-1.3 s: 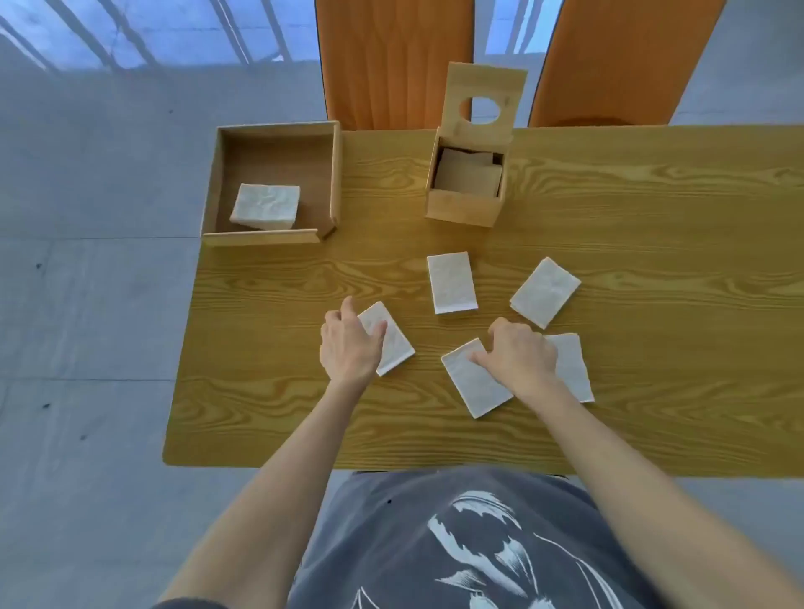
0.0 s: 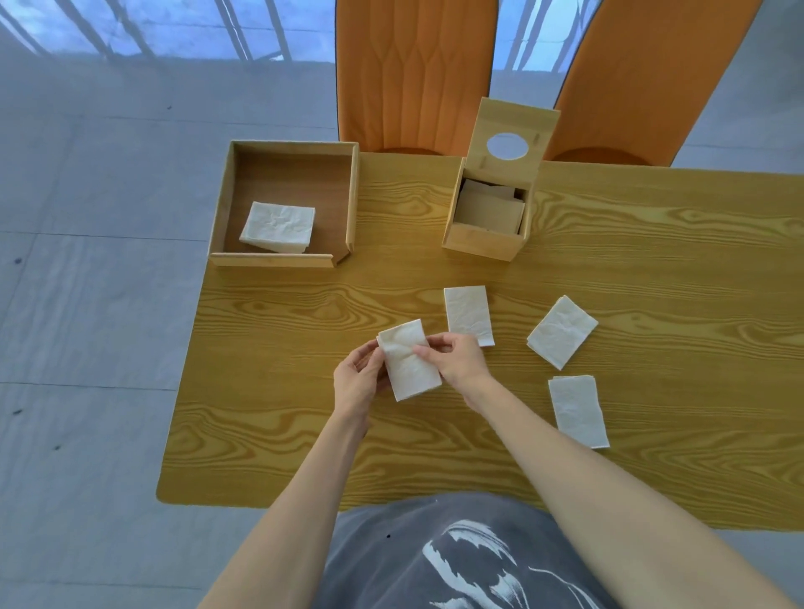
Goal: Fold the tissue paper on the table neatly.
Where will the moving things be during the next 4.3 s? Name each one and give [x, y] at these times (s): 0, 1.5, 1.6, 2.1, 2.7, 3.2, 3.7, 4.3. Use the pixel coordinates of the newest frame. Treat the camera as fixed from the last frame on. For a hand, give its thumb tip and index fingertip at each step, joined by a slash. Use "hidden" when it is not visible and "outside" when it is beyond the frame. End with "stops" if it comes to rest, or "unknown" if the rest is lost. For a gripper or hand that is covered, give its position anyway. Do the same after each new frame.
folded white tissue: [469, 315] [423, 341] [419, 346] [422, 354] [458, 366] [465, 371] [449, 370] hidden
folded white tissue: [578, 411] [578, 411] [578, 411] [578, 411] [570, 408] [556, 393] [486, 366] [466, 368]
left hand: [383, 348]/[382, 344] [394, 346]/[388, 339] [394, 344]/[388, 339] [415, 357]/[399, 337] [447, 370]/[434, 347] [453, 371]/[439, 352] [449, 360]/[441, 352] [460, 369]/[440, 351]
right hand: [413, 350]/[421, 344] [434, 338]/[439, 336] [430, 343]/[436, 341] [435, 348]/[445, 340] [573, 393]/[604, 389] [564, 378]/[567, 383] [495, 348]/[492, 354] [502, 335]/[509, 336]

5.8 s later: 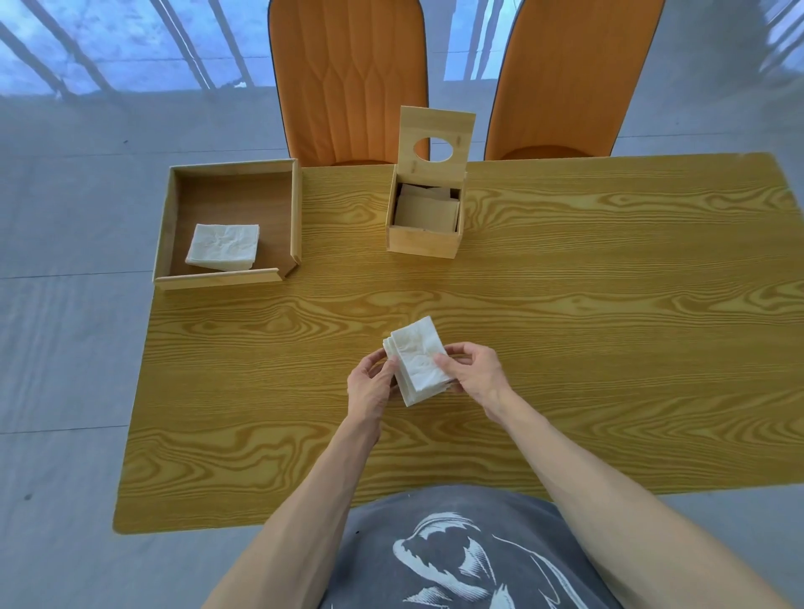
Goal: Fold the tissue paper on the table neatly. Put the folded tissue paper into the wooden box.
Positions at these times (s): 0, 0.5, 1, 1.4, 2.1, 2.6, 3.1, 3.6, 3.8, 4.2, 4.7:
folded white tissue: [421, 357] [420, 357] [424, 342] [423, 331] [426, 201] [427, 209] stops
left hand: [398, 356]/[391, 351] [416, 358]/[413, 346] [407, 349]/[404, 331] [409, 325]/[406, 317] [404, 174]/[400, 175] [407, 181]/[401, 182] [379, 194]/[371, 190] [242, 217]/[245, 220] [191, 226]/[186, 222] [190, 230]/[175, 229] [207, 244]/[206, 246]
right hand: [433, 356]/[439, 355] [428, 353]/[442, 346] [438, 355]/[437, 341] [443, 331]/[444, 321] [455, 180]/[457, 187] [456, 189]/[459, 194] [455, 196]/[471, 187] [320, 202]/[326, 206] [262, 220]/[277, 218] [255, 231]/[249, 232] [248, 245]/[241, 244]

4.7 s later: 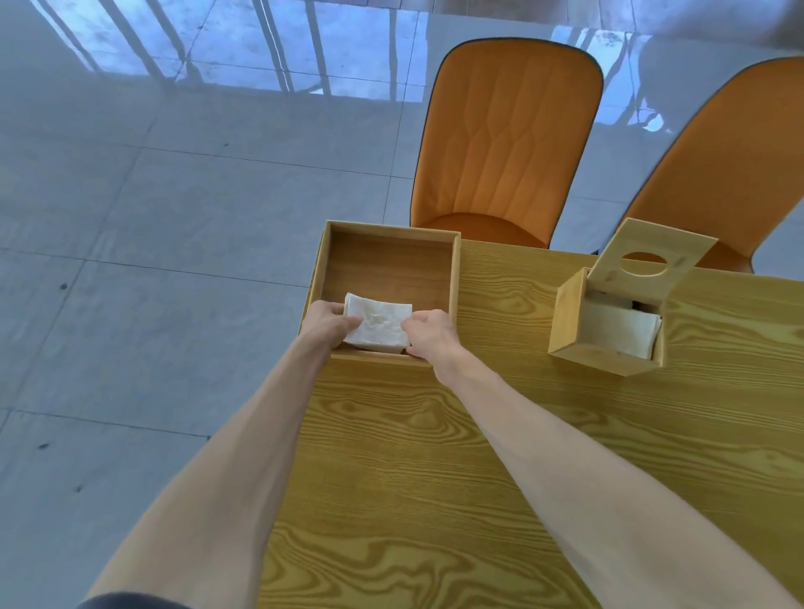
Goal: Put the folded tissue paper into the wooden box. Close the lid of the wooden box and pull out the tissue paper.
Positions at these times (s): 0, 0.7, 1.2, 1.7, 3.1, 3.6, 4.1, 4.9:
folded white tissue stack: [377, 323] [433, 318] [549, 357] [630, 347] [659, 328] stops
wooden tissue box lid with oval hole: [644, 264] [644, 264] [644, 264] [644, 264] [644, 264] [634, 260] [633, 262] [639, 305]
left hand: [362, 319]/[353, 315] [423, 313]/[417, 301] [540, 347]/[522, 328] [609, 326]/[593, 320] [607, 294]/[575, 290] [638, 210]/[588, 251] [630, 226]/[595, 264] [615, 318]/[583, 306]
right hand: [411, 332]/[408, 333] [467, 314]/[463, 317] [589, 351]/[562, 353] [668, 339]/[665, 335] [699, 291]/[687, 308] [706, 227]/[673, 270] [704, 229]/[663, 275] [700, 331]/[681, 324]

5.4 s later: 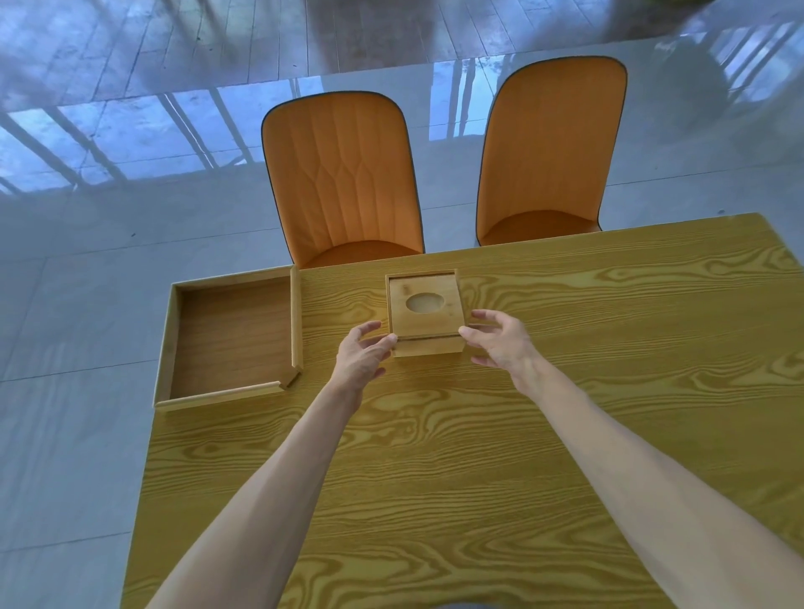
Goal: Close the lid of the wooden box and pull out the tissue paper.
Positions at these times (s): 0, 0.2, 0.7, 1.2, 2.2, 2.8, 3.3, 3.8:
left hand: [396, 337]/[382, 324] [397, 336]/[384, 322] [408, 322]/[391, 286] [412, 324]/[393, 290] [413, 325]/[397, 292] [412, 309]/[405, 303] stops
right hand: [460, 332]/[469, 315] [459, 333]/[469, 314] [444, 301]/[447, 287] [422, 287]/[426, 292] [438, 291]/[441, 287] [430, 308]/[426, 279] [428, 304]/[426, 294] [424, 294]/[423, 281]

